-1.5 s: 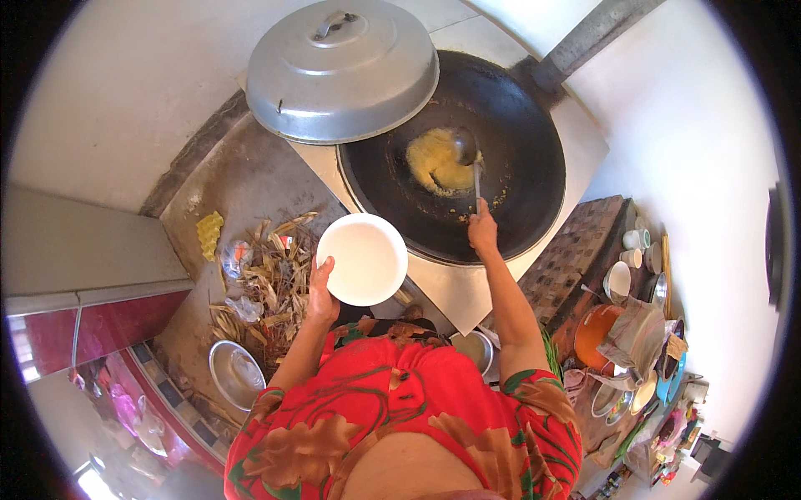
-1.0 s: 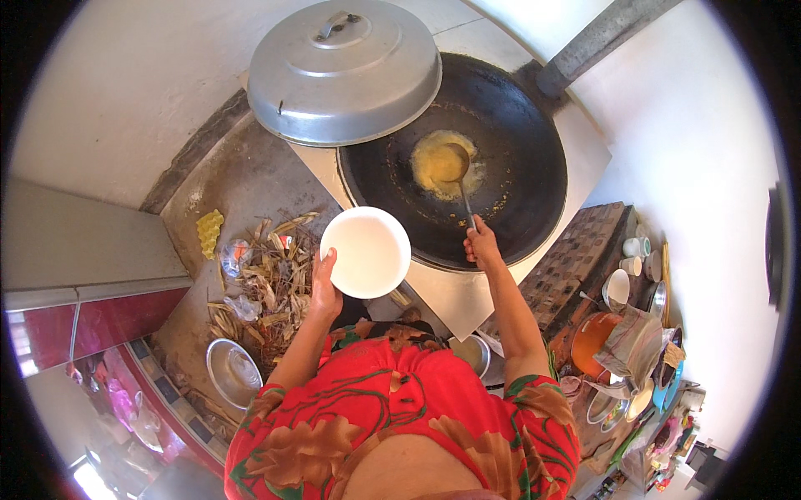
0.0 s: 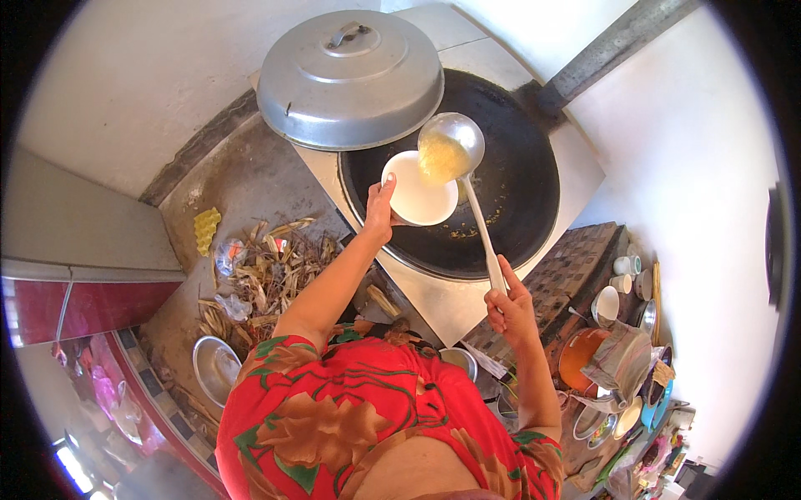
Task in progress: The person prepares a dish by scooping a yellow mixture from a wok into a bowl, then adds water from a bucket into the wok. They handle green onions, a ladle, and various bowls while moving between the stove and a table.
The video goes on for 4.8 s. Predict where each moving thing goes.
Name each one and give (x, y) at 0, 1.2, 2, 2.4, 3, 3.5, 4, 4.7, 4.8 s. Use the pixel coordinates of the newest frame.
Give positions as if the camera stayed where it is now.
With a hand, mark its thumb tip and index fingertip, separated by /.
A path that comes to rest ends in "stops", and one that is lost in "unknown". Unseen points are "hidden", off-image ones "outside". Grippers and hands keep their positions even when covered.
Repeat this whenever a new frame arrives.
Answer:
white bowl: (419, 190) (387, 219) (388, 212) (397, 196) (386, 208) stops
long metal ladle: (467, 182) (485, 193) (453, 186) (447, 189) (477, 186) (479, 176) (435, 193) (434, 201) (428, 203)
left hand: (389, 174)/(394, 183) (351, 210)/(365, 206) (354, 200)/(365, 208) (362, 183)/(375, 189) (349, 201)/(362, 196) stops
right hand: (491, 292)/(501, 259) (478, 246)/(487, 227) (486, 269)/(485, 244) (473, 302)/(484, 267) (471, 256)/(483, 233) (471, 227)/(481, 208) (461, 247)/(459, 231) (470, 304)/(476, 273) (468, 307)/(473, 278)

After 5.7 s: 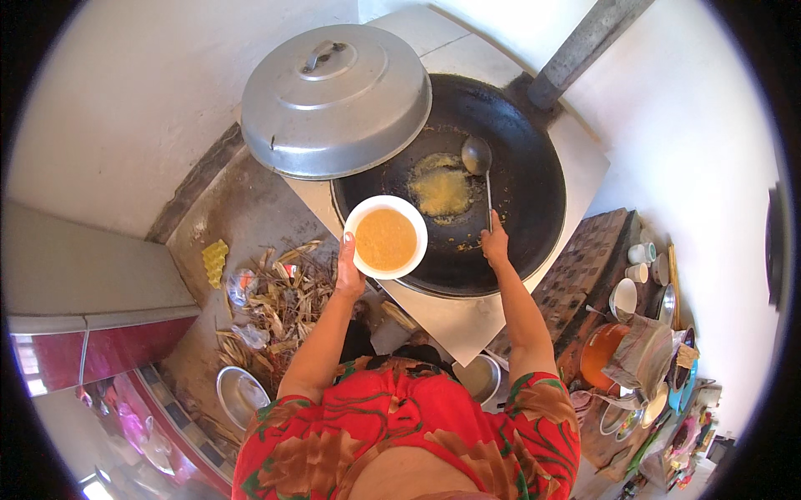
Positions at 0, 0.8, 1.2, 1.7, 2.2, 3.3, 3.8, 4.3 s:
long metal ladle: (487, 179) (482, 196) (437, 223) (454, 203) (458, 196) (432, 220) (447, 208) (472, 193)
right hand: (485, 230)/(493, 207) (492, 250)/(496, 228) (469, 262)/(464, 248) (498, 301)/(499, 267) (489, 304)/(496, 273) (465, 267)/(461, 251) (487, 313)/(493, 279) (482, 289)/(492, 260)

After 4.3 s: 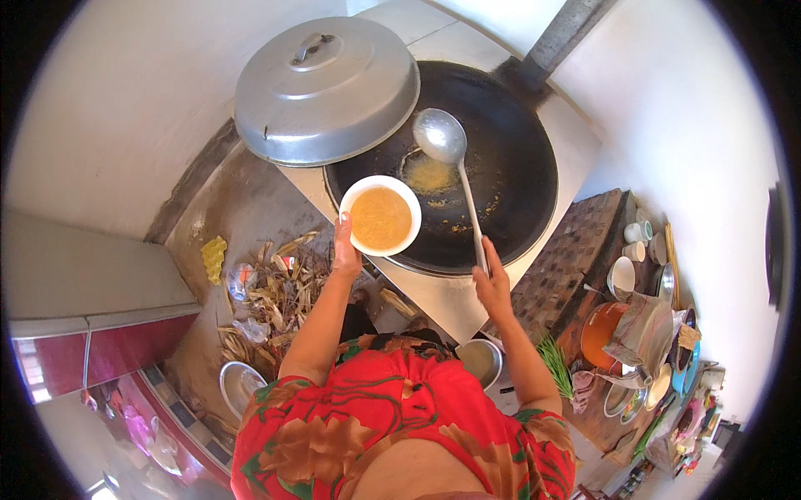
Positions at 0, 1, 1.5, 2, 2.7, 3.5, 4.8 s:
long metal ladle: (463, 174) (434, 199) (440, 191) (464, 169) (436, 193) (440, 190) (426, 209)
right hand: (478, 269)/(487, 239) (466, 252)/(464, 235) (486, 297)/(490, 260) (482, 257)/(490, 227) (454, 241)/(458, 222) (482, 298)/(488, 262) (457, 248)/(453, 232)

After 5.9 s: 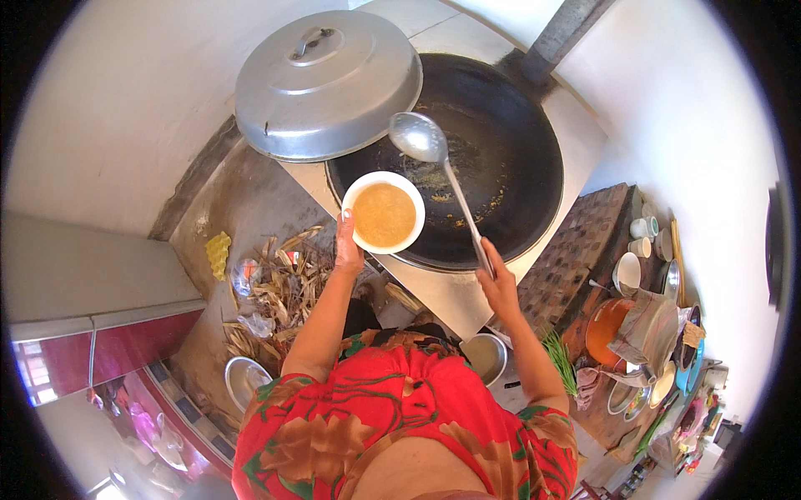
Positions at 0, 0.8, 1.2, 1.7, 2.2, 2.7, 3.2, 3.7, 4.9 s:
long metal ladle: (449, 172) (429, 198) (447, 185) (433, 193) (488, 170) (425, 192) (453, 179) (476, 174) (441, 177)
right hand: (480, 273)/(485, 241) (461, 248)/(461, 227) (484, 265)/(485, 238) (480, 293)/(486, 261) (488, 220)/(496, 200) (459, 240)/(459, 221) (494, 282)/(498, 250) (495, 265)/(502, 236) (481, 267)/(482, 236)

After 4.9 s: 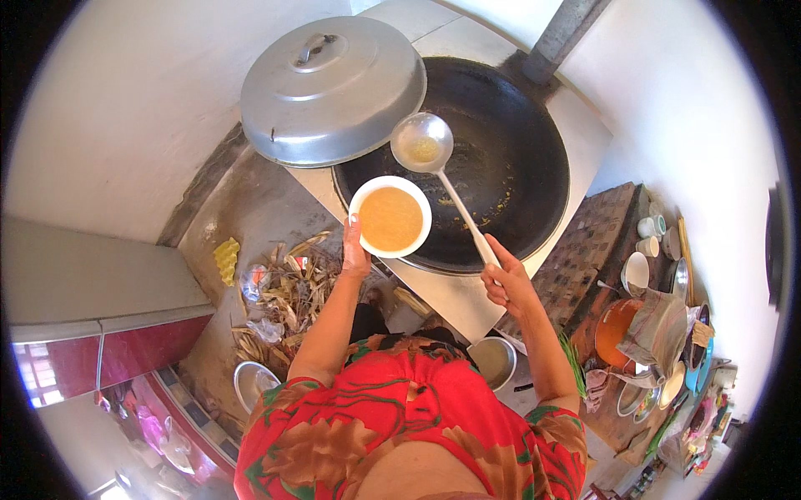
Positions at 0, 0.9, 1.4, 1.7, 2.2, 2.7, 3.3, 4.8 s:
long metal ladle: (444, 180) (496, 179) (428, 201) (495, 195) (456, 203) (454, 178) (478, 175) (461, 191)
right hand: (486, 269)/(488, 238) (499, 230)/(505, 208) (465, 248)/(462, 229) (512, 252)/(515, 228) (474, 259)/(477, 234) (491, 274)/(497, 244) (498, 269)/(506, 241) (486, 305)/(495, 273)

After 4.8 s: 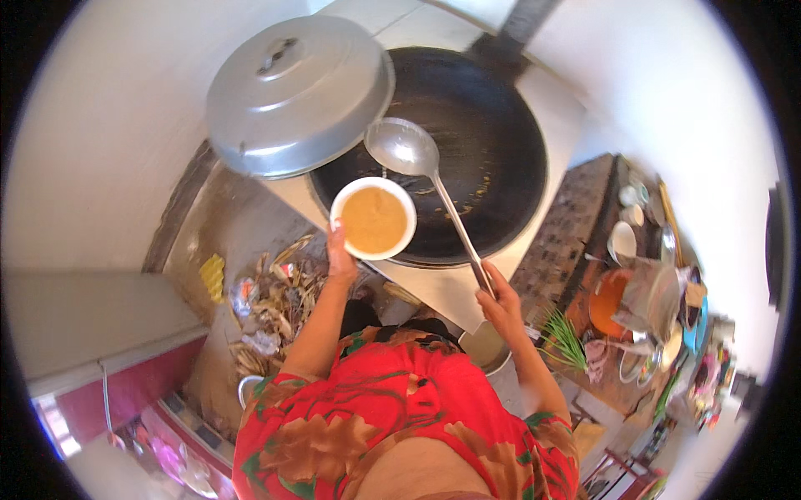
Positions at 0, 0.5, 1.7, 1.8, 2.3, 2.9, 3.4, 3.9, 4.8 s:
white bowl: (373, 219) (368, 219) (353, 262) (354, 256) (344, 254) (370, 262) (445, 298) (517, 353) (562, 416)
long metal ladle: (438, 184) (445, 200) (414, 193) (413, 207) (444, 197) (441, 210) (446, 189) stops
left hand: (333, 223)/(343, 214) (331, 222)/(347, 213) (312, 266)/(330, 251) (312, 261)/(330, 247) (303, 260)/(323, 244) (326, 251)/(351, 241) (414, 274)/(436, 272) (507, 321)/(511, 323) (532, 365)/(528, 356)
right hand: (477, 293)/(483, 260) (448, 246)/(457, 229) (476, 292)/(474, 258) (482, 307)/(480, 275) (451, 258)/(458, 237) (448, 255)/(453, 243) (508, 330)/(486, 296) (539, 376)/(535, 350) (569, 441)/(563, 422)

